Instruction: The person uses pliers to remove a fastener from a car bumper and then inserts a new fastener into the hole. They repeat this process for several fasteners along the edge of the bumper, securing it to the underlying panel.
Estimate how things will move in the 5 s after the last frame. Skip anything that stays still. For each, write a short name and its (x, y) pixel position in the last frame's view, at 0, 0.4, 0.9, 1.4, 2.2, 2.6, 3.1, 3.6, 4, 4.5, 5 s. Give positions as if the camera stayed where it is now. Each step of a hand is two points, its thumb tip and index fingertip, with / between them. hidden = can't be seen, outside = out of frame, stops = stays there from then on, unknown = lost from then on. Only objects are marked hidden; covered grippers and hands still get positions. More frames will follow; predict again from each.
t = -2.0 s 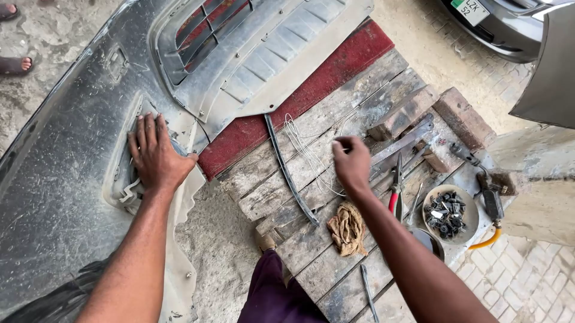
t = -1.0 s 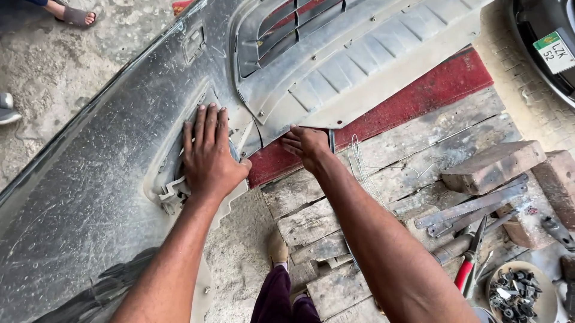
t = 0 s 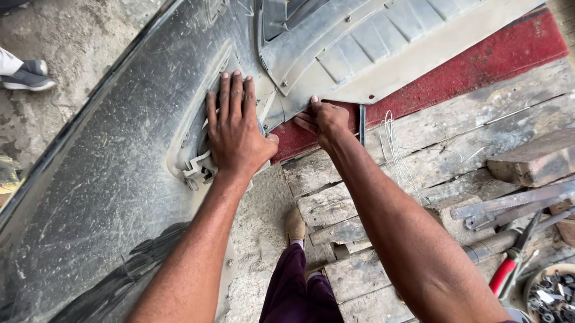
dusty grey car bumper: (218, 67) (223, 79) (221, 76) (223, 77) (227, 73) (226, 77) (226, 78) (224, 74) stops
left hand: (266, 140)/(250, 79) (271, 146)/(252, 91) (266, 143)/(252, 94) (271, 143)/(256, 93) (277, 143)/(258, 91) (274, 146)/(245, 97) (274, 149)/(245, 95) (270, 145)/(245, 91) (268, 144)/(244, 91) (304, 154)/(310, 129) (289, 154)/(280, 131)
right hand: (313, 96)/(308, 105) (313, 102)/(306, 112) (311, 101)/(304, 112) (310, 104)/(310, 112) (301, 115)/(296, 121) (302, 110)/(296, 121) (299, 123)/(297, 125) (290, 118)/(296, 119) (295, 123)/(296, 119) (299, 122)/(300, 118) (305, 113)/(296, 121)

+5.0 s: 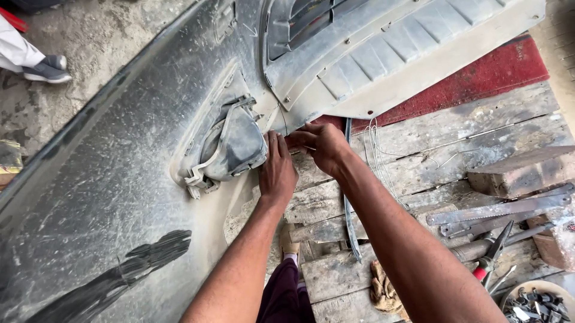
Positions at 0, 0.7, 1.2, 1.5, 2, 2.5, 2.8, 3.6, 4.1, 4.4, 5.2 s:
red-handled needle-nose pliers: (485, 263) (485, 263) (485, 263) (485, 263) (485, 263) (485, 263) (485, 263) (490, 261) (511, 271) (573, 250) outside
dusty grey car bumper: (225, 81) (228, 79) (229, 78) (228, 78) (228, 77) (226, 76) (227, 78) (232, 73) (231, 73) (233, 71) (241, 74)
left hand: (287, 163)/(280, 139) (288, 134)/(285, 143) (291, 134)/(286, 144) (292, 134)/(286, 143) (291, 135)/(287, 141) (291, 135)/(288, 141) (289, 134)/(289, 142) (292, 134)/(287, 141) (294, 135)/(287, 140) (283, 146)/(288, 137) (282, 148)/(287, 138)
right hand: (305, 123)/(295, 130) (310, 109)/(301, 125) (315, 113)/(303, 127) (313, 113)/(301, 127) (314, 134)/(307, 140) (324, 143)/(319, 145) (328, 148)/(323, 150) (477, 260)/(505, 256) (488, 271)/(507, 269) (568, 267)/(567, 245) outside

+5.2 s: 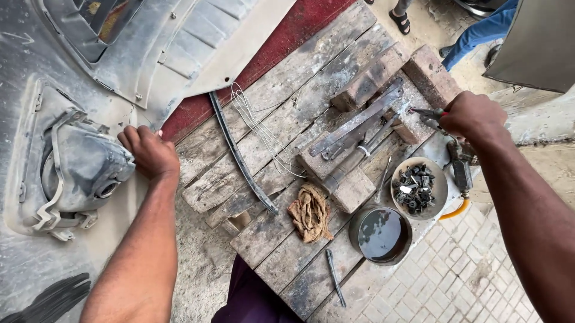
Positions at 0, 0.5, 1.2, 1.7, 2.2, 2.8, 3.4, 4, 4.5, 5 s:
right hand: (444, 121)/(445, 126) (435, 116)/(441, 119) (437, 117)/(443, 116) (438, 117)/(438, 115) (440, 121)/(447, 123) (417, 119)/(448, 133) (416, 118)/(447, 132) (417, 119)/(446, 132) (417, 117)/(446, 132) (420, 118)/(451, 134)

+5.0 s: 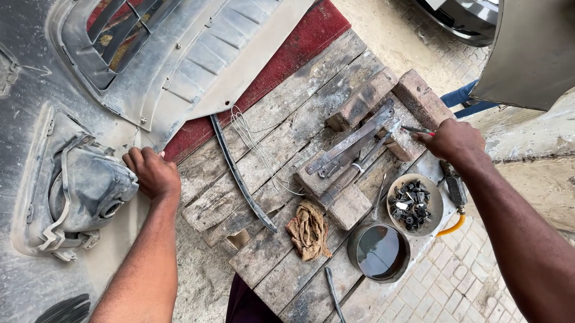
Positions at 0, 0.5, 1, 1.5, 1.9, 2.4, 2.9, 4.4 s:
red-handled needle-nose pliers: (428, 133) (419, 95) (199, 116) (161, 127) (161, 132) (159, 135) (153, 136) (154, 129)
dusty grey car bumper: (65, 115) (53, 123) (56, 123) stops
left hand: (161, 165)/(157, 157) (158, 168)/(160, 157) (160, 150)/(154, 160) (159, 152)/(146, 158) (160, 168)/(146, 156) (150, 161)/(144, 158) (155, 152)/(142, 157) (159, 152)/(146, 158)
right hand: (410, 137)/(441, 151) (407, 100)/(433, 123) (223, 120)/(213, 111) (174, 114)/(170, 121) (179, 129)/(163, 119) (177, 130)/(163, 120) (172, 121)/(165, 124) (173, 118)/(163, 118)

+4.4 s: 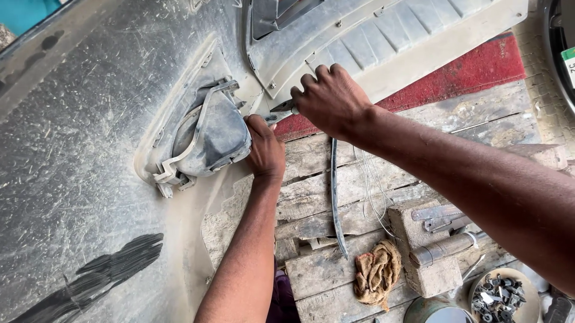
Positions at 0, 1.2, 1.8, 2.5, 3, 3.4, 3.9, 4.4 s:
red-handled needle-nose pliers: (292, 105) (290, 114) (288, 114) (292, 113) (295, 113) stops
right hand: (318, 102)/(305, 97) (312, 109)/(308, 109) (311, 111)/(308, 111) (316, 112)/(307, 110) (321, 114)/(309, 108) (321, 114)/(308, 108) (321, 117)/(308, 108) (320, 119)/(311, 113)

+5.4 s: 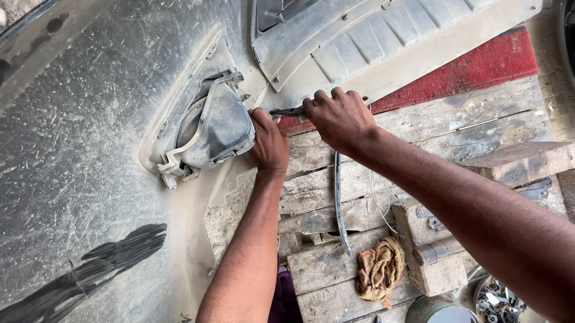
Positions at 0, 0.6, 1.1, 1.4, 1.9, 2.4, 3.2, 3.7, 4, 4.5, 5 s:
red-handled needle-nose pliers: (301, 112) (313, 113) (323, 151) (324, 154) stops
round metal pot of water: (443, 310) (443, 310) (443, 310) (443, 310) (443, 310) outside (402, 265) (456, 101) (447, 110) (418, 125) (418, 125)
right hand: (329, 120)/(313, 105) (339, 125)/(323, 107) (333, 168)/(335, 148) (350, 167)/(354, 151) (441, 304)/(434, 316) (422, 319)/(425, 320) (429, 236)/(420, 236) (494, 116)/(489, 119) (476, 129)/(472, 129) (446, 141)/(447, 140) (429, 137)/(416, 132)

